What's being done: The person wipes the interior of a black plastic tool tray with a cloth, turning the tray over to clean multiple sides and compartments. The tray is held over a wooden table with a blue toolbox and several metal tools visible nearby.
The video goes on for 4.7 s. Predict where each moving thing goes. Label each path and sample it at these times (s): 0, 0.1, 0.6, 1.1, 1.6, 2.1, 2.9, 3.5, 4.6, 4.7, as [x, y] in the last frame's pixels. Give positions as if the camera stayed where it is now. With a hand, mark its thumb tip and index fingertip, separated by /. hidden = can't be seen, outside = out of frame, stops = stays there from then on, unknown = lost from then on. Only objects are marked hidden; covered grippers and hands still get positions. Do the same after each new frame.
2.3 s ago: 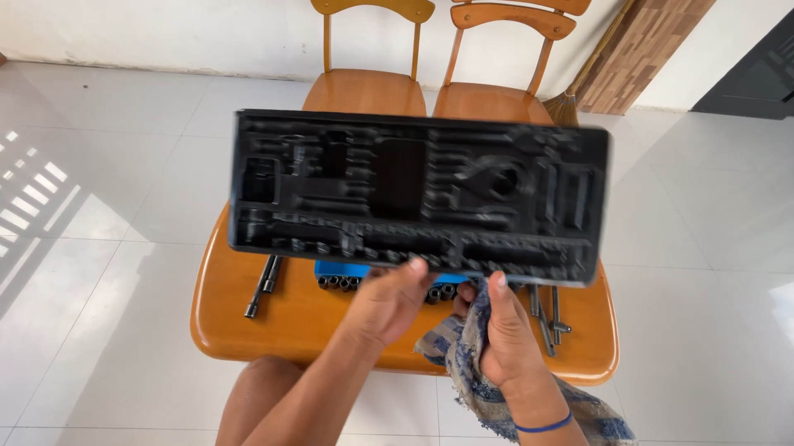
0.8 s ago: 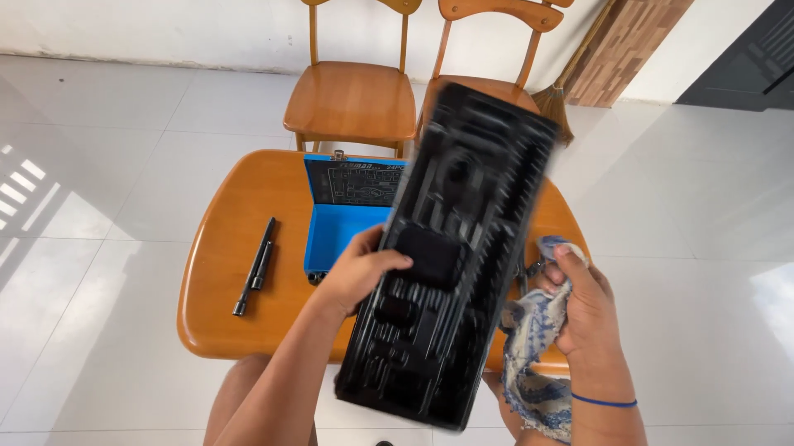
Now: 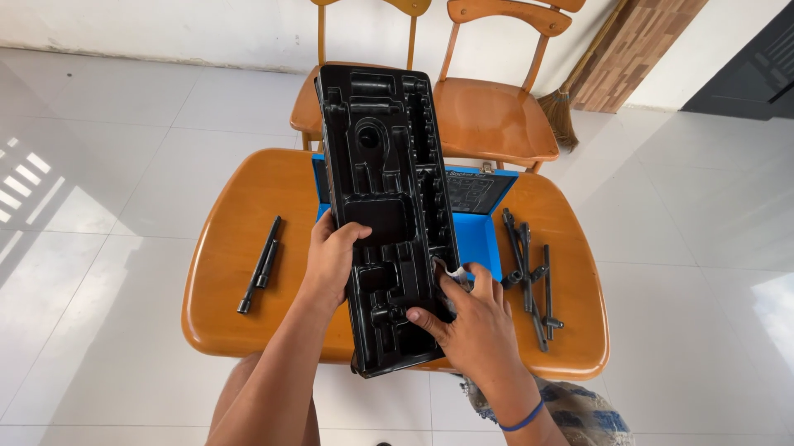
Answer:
black plastic tool tray: [390, 218] [385, 214] [385, 213] [368, 207] [358, 202] [357, 202] [385, 221] [346, 200] [396, 211] [397, 212]
blue and white striped cloth: [527, 390] [532, 392] [508, 386] [504, 381] [531, 382] [530, 382] [500, 393] [476, 385] [483, 372] [483, 372]
left hand: [364, 230]/[361, 224] [360, 225]/[357, 214] [360, 232]/[358, 221] [345, 230]/[343, 220] [338, 225]/[331, 216] [337, 223]/[329, 217] [357, 242]/[354, 231] [323, 224]/[313, 220] [379, 244]/[376, 226] [383, 240]/[379, 222]
right hand: [411, 313]/[433, 273] [412, 314]/[430, 276] [412, 324]/[429, 278] [411, 329]/[423, 287] [409, 330]/[428, 287] [406, 331]/[426, 294] [411, 321]/[429, 292] [439, 328]/[435, 309] [448, 296]/[461, 259] [449, 295]/[465, 259]

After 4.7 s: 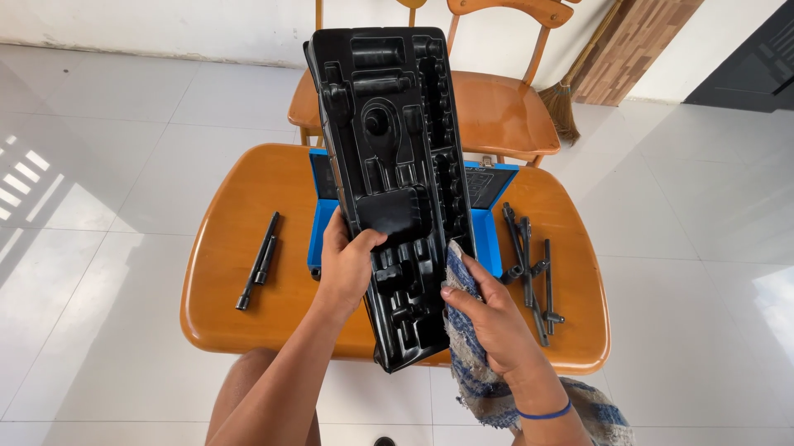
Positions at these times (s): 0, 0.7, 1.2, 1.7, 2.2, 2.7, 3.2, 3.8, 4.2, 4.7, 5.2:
black plastic tool tray: [395, 204] [389, 194] [392, 197] [370, 197] [458, 235] [457, 246] [461, 242] [463, 258] [475, 265] [461, 248] [466, 235]
blue and white striped cloth: [481, 365] [478, 367] [474, 373] [477, 379] [481, 376] [484, 386] [497, 388] [504, 396] [497, 391] [502, 397] [484, 393]
left hand: [380, 233]/[376, 215] [365, 207]/[366, 216] [364, 212]/[367, 208] [347, 199]/[354, 201] [436, 250]/[431, 250] [431, 241]/[425, 262] [432, 242]/[431, 256] [439, 250]/[432, 273] [451, 260]/[439, 281] [431, 237]/[430, 261] [439, 247]/[433, 247]
right hand: [448, 289]/[463, 252] [428, 304]/[434, 258] [420, 312]/[421, 253] [418, 315]/[419, 257] [450, 298]/[454, 243] [431, 321]/[416, 268] [447, 318]/[447, 251] [444, 333]/[430, 284] [455, 307]/[450, 269] [455, 336]/[434, 280] [431, 338]/[417, 279]

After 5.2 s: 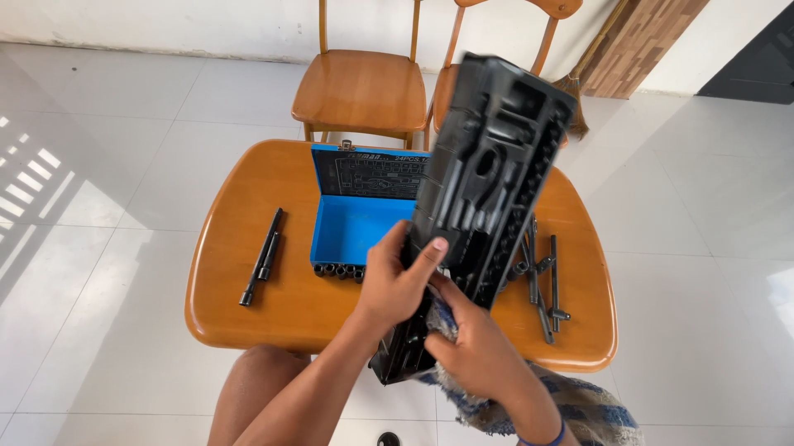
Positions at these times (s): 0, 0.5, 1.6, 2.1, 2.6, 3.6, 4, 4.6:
black plastic tool tray: [469, 229] [420, 215] [388, 199] [393, 200] [428, 226] [429, 223] [425, 219] [447, 217]
blue and white striped cloth: [486, 390] [508, 384] [490, 385] [482, 387] [483, 379] [495, 385] [498, 384] [483, 400]
left hand: [441, 242]/[435, 242] [386, 204]/[389, 226] [347, 193]/[357, 210] [354, 194]/[361, 214] [394, 211]/[402, 227] [396, 209]/[399, 230] [391, 209]/[393, 235] [411, 217]/[406, 239]
right hand: [433, 334]/[419, 274] [432, 330]/[434, 251] [438, 327]/[428, 256] [441, 331]/[427, 260] [449, 314]/[440, 245] [432, 330]/[422, 255] [433, 334]/[425, 255] [414, 346]/[399, 285]

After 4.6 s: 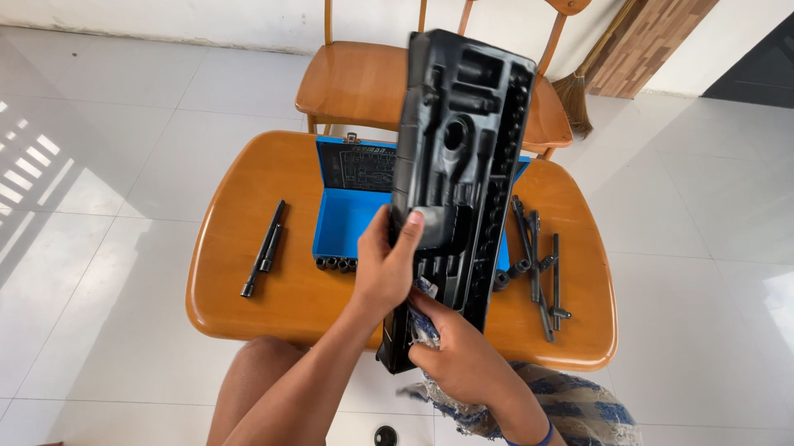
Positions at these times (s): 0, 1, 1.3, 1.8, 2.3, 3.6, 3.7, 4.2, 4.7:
black plastic tool tray: [450, 213] [375, 181] [414, 198] [386, 192] [439, 189] [432, 197] [426, 199] [417, 218] [428, 217]
blue and white striped cloth: [484, 396] [489, 388] [484, 360] [520, 330] [531, 379] [420, 340] [421, 335] [514, 309] [537, 303]
left hand: [414, 213]/[408, 235] [331, 183]/[340, 198] [370, 193]/[379, 212] [313, 182]/[359, 188] [401, 197]/[409, 201] [385, 205]/[405, 213] [387, 203]/[401, 205] [373, 197]/[387, 219] [393, 221]/[391, 221]
right hand: [416, 342]/[401, 281] [447, 322]/[426, 301] [459, 297]/[457, 270] [559, 252]/[526, 250] [638, 324]/[517, 246] [413, 329]/[422, 325] [417, 348]/[417, 320] [546, 251]/[527, 254] [632, 261]/[583, 227]

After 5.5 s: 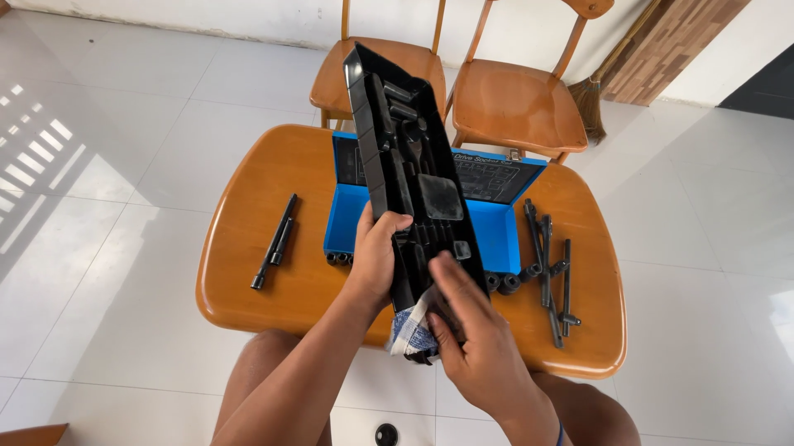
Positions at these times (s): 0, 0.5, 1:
black plastic tool tray: [412, 204] [393, 200] [402, 208]
blue and white striped cloth: [418, 330] [420, 322] [435, 333]
left hand: [404, 220]/[401, 206] [401, 227]/[391, 207] [418, 242]/[404, 212]
right hand: [433, 317]/[439, 262] [434, 309]/[436, 309] [406, 349]/[432, 280]

